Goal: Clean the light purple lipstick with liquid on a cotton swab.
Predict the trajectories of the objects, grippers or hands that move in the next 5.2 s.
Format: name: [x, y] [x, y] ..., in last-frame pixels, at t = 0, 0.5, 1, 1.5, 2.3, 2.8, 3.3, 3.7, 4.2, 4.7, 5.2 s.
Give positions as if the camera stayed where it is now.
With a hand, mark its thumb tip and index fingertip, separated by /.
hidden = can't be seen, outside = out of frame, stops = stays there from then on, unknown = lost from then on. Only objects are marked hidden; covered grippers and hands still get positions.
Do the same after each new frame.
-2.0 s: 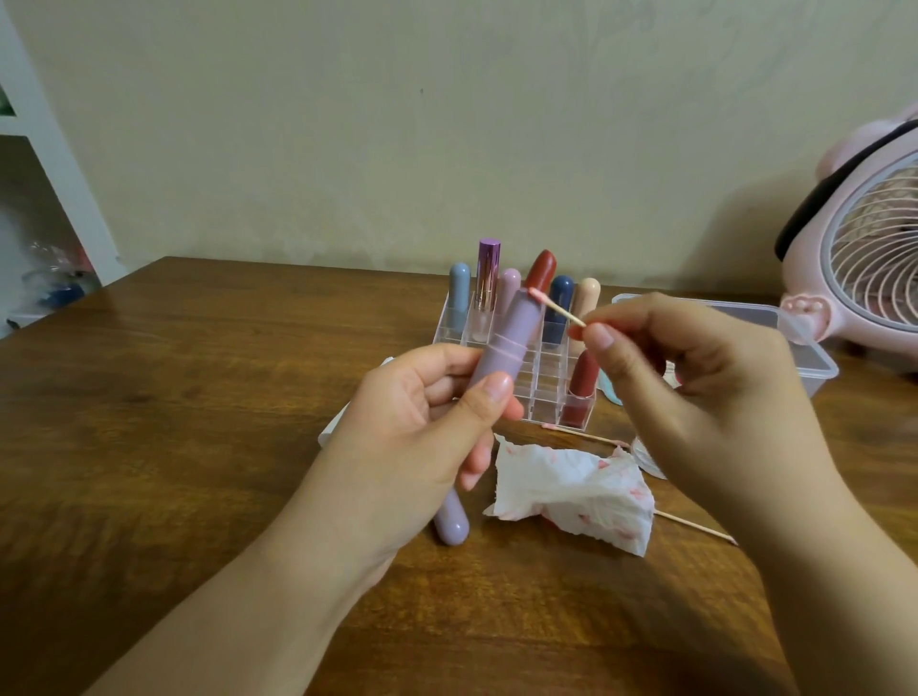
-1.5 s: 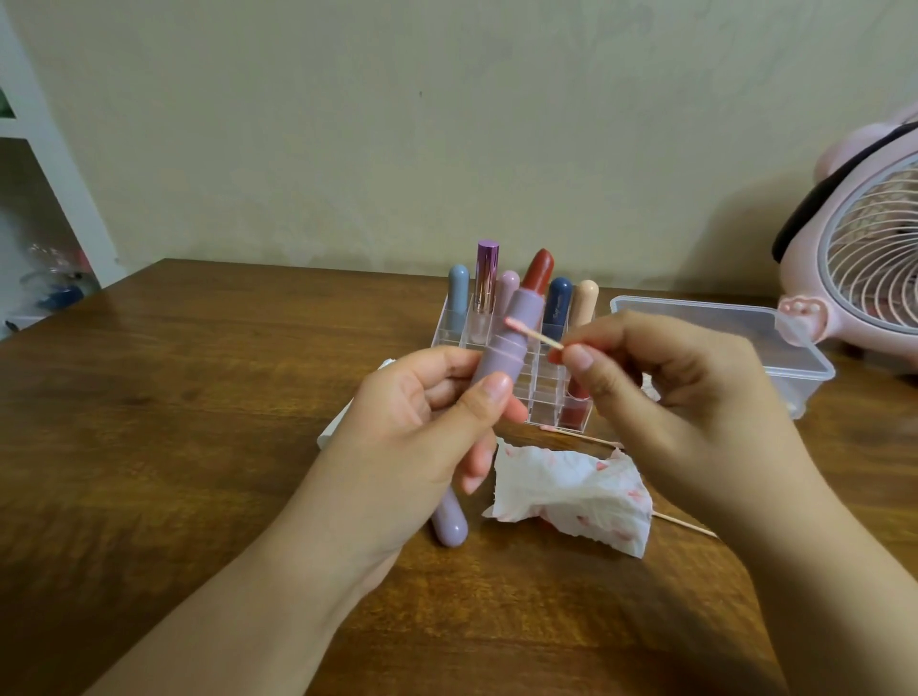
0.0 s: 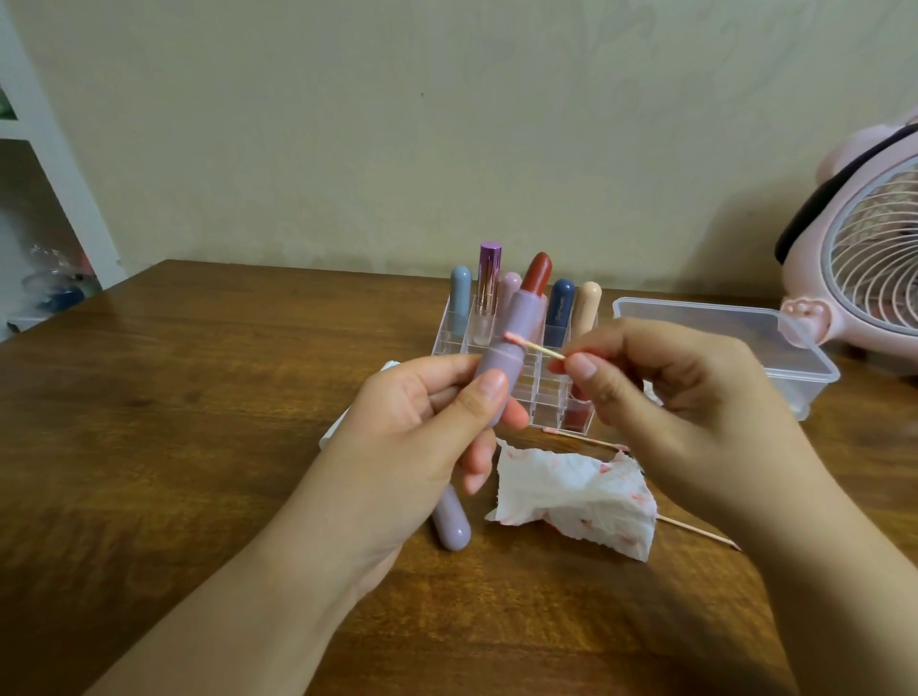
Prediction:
pink-stained wooden cotton swab: [556, 356] [578, 328] [557, 355] [567, 344] [552, 358] [572, 336] [551, 362] [572, 342] [546, 367] [560, 342] [541, 361]
left hand: [523, 371]/[533, 408] [517, 390]/[532, 391] [516, 392]/[518, 366] [509, 374]/[531, 397] [511, 387]/[520, 373] [533, 389]/[509, 372] [517, 386]/[523, 360] [512, 392]/[516, 371] [510, 387]/[495, 371] [513, 393]/[489, 368] [516, 384]/[493, 368]
right hand: [571, 362]/[549, 373] [588, 344]/[569, 356] [563, 363]/[550, 380] [584, 355]/[562, 370] [560, 362]/[545, 376] [580, 353]/[565, 362] [557, 371]/[543, 385] [580, 358]/[559, 368] [554, 370]/[543, 390] [578, 353]/[552, 367] [540, 365]/[537, 376]

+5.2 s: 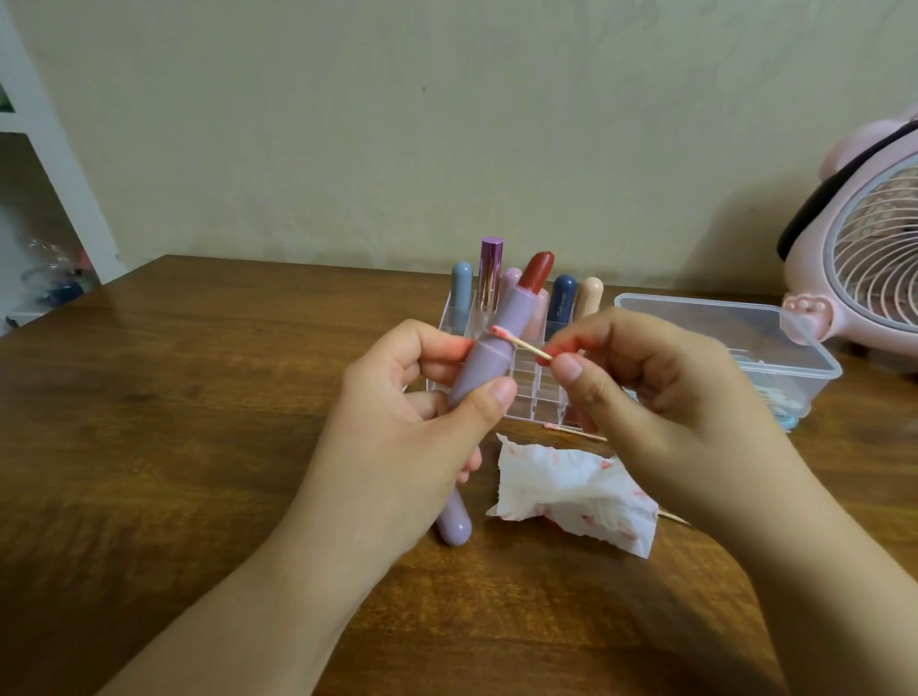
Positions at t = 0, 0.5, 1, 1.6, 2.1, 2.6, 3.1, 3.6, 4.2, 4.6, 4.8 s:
light purple lipstick tube: [496, 342] [510, 342] [512, 341] [514, 339] [516, 335] [521, 336] [514, 334] [517, 334] [517, 338] [506, 332] [515, 341]
pink-stained wooden cotton swab: [544, 354] [583, 316] [588, 313] [563, 339] [584, 316] [566, 336] [554, 345] [550, 347] [550, 348] [547, 346] [559, 350]
left hand: [518, 378]/[495, 362] [521, 381]/[507, 362] [521, 381]/[508, 361] [517, 384]/[510, 363] [517, 363]/[541, 382] [512, 355]/[549, 401] [500, 359]/[545, 397] [500, 363]/[552, 368] [511, 365]/[566, 379] [521, 368]/[560, 357] [525, 373]/[555, 376]
right hand: [542, 359]/[539, 370] [590, 328]/[577, 329] [597, 323]/[582, 331] [581, 342]/[560, 353] [593, 323]/[581, 334] [579, 339]/[565, 352] [566, 351]/[550, 375] [559, 348]/[541, 371] [559, 353]/[551, 373] [558, 352]/[553, 376] [571, 352]/[564, 372]

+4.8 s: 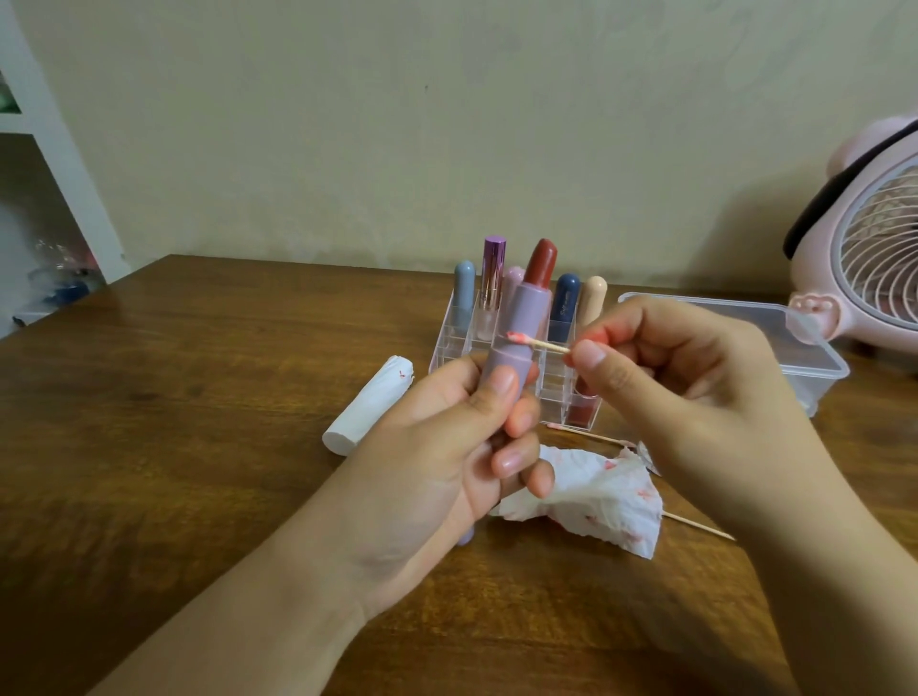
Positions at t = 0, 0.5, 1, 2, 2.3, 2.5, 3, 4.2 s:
left hand: [528, 372]/[559, 375] [528, 373]/[570, 382] [510, 364]/[570, 372] [529, 373]/[567, 369] [527, 374]/[567, 369] [516, 364]/[575, 376] [522, 369]/[557, 376] [510, 379]/[537, 374]
right hand: [575, 352]/[567, 372] [573, 348]/[565, 368] [572, 350]/[561, 375] [566, 341]/[563, 374] [570, 346]/[556, 365] [579, 339]/[565, 360] [570, 350]/[561, 371] [560, 353]/[553, 349]

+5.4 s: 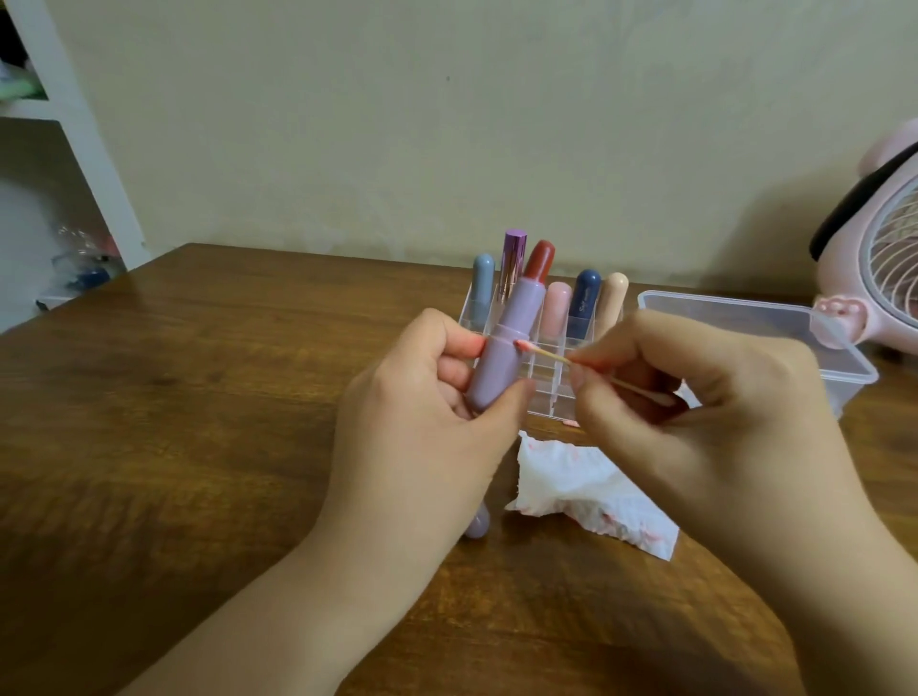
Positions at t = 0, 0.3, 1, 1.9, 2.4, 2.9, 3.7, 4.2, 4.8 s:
light purple lipstick tube: [509, 332] [512, 331] [519, 316] [557, 326] [503, 339] [525, 350] [572, 343] [564, 325] [483, 396]
pink-stained wooden cotton swab: [591, 372] [582, 369] [578, 347] [608, 354] [607, 343] [577, 370] [600, 362] [615, 345] [622, 325]
left hand: [541, 375]/[496, 363] [532, 372]/[491, 358] [564, 368]/[512, 348] [549, 393]/[580, 374] [571, 374]/[564, 381] [555, 407]/[548, 391] [557, 382]/[604, 394] [554, 354]/[592, 379] [491, 424]/[489, 398]
right hand: [582, 370]/[578, 390] [565, 369]/[558, 386] [591, 353]/[561, 373] [604, 363]/[590, 376] [606, 352]/[583, 364] [585, 377]/[566, 392] [619, 365]/[590, 385] [617, 349]/[595, 365] [631, 316]/[609, 341]

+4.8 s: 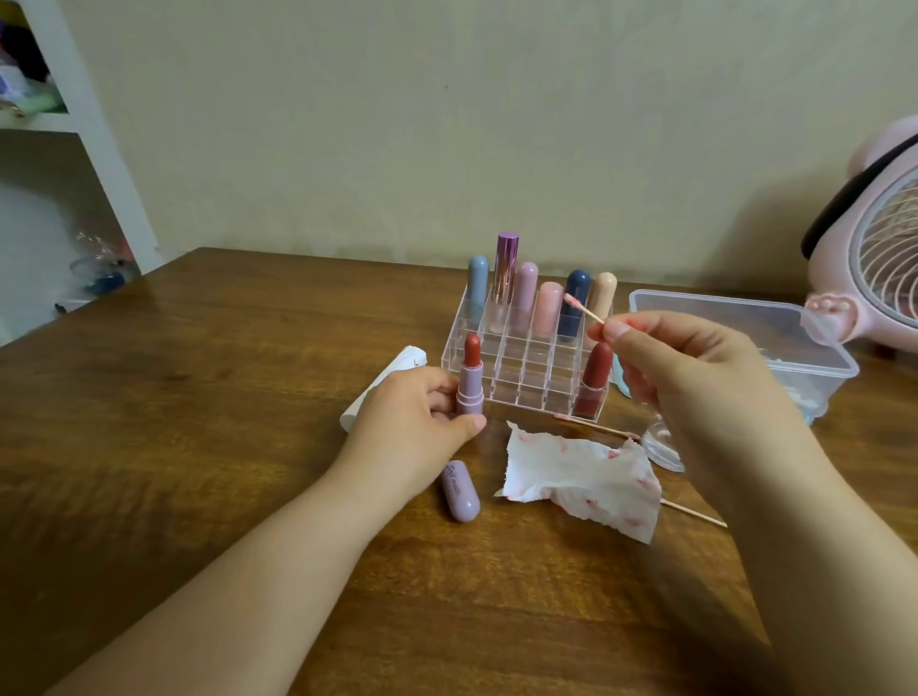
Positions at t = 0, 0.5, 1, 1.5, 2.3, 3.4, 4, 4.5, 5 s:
light purple lipstick cap: [459, 491] [459, 491] [459, 491] [453, 489] [482, 365] [461, 366] [474, 381] [433, 360] [441, 419]
pink-stained wooden cotton swab: [600, 320] [581, 330] [587, 326] [588, 331] [554, 360] [552, 369] [538, 382] [531, 394] [497, 466]
left hand: [482, 417]/[481, 392] [489, 424]/[483, 395] [474, 404]/[429, 403] [473, 482]/[452, 478] [488, 343]/[512, 373] [457, 342]/[481, 373] [473, 357]/[489, 386] [441, 344]/[449, 367] [452, 389]/[420, 400]
right hand: [608, 312]/[587, 335] [586, 324]/[568, 345] [592, 321]/[574, 340] [590, 326]/[571, 342] [543, 367]/[526, 377] [550, 371]/[548, 398] [523, 390]/[514, 396] [521, 398]/[523, 410] [482, 462]/[477, 460]

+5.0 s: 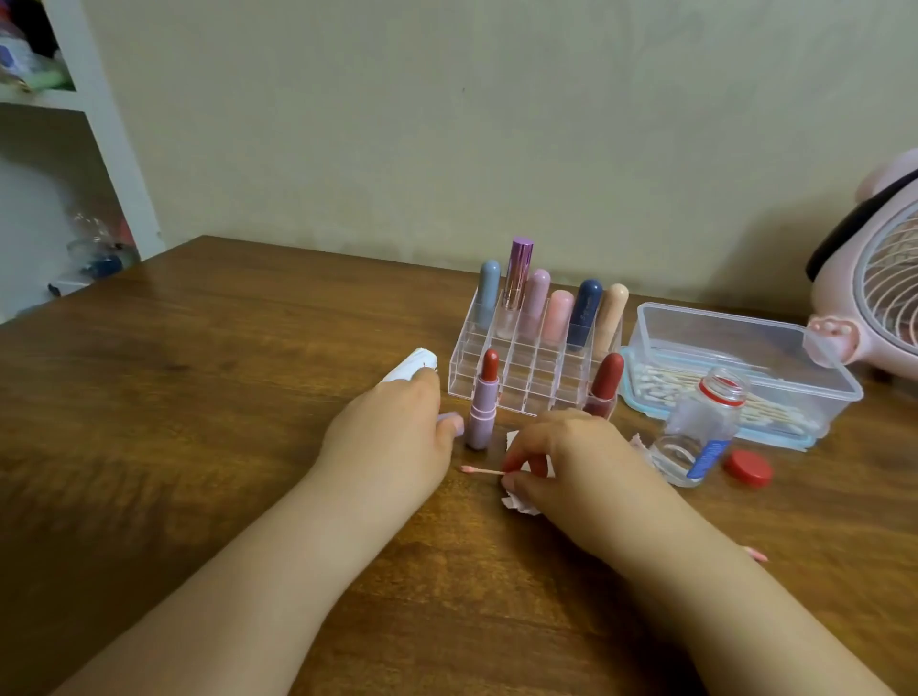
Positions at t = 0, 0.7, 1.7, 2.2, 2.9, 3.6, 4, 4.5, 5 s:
light purple lipstick tube: [483, 400] [524, 359] [581, 384] [533, 369] [413, 350] [404, 344] [478, 375] [489, 383] [480, 396]
light purple lipstick cap: [450, 423] hidden hidden [466, 469] [466, 469] [484, 386] [566, 346] [570, 354] [530, 379]
pink-stained wooden cotton swab: [503, 474] hidden hidden [507, 453] stops
left hand: [462, 394]/[431, 403] [536, 405]/[510, 371] [579, 382]/[596, 418] [531, 400]/[544, 388] [446, 374]/[429, 355] [440, 366]/[425, 360] [494, 400]/[488, 378] [497, 408]/[496, 381] [505, 408]/[523, 391]
right hand: [490, 468]/[485, 466] [497, 374]/[494, 375] [571, 357]/[530, 366] [548, 378]/[508, 354] [473, 445]/[455, 415] [466, 402]/[466, 372] [562, 354]/[565, 321] [562, 359]/[565, 321] [530, 391]/[530, 354]

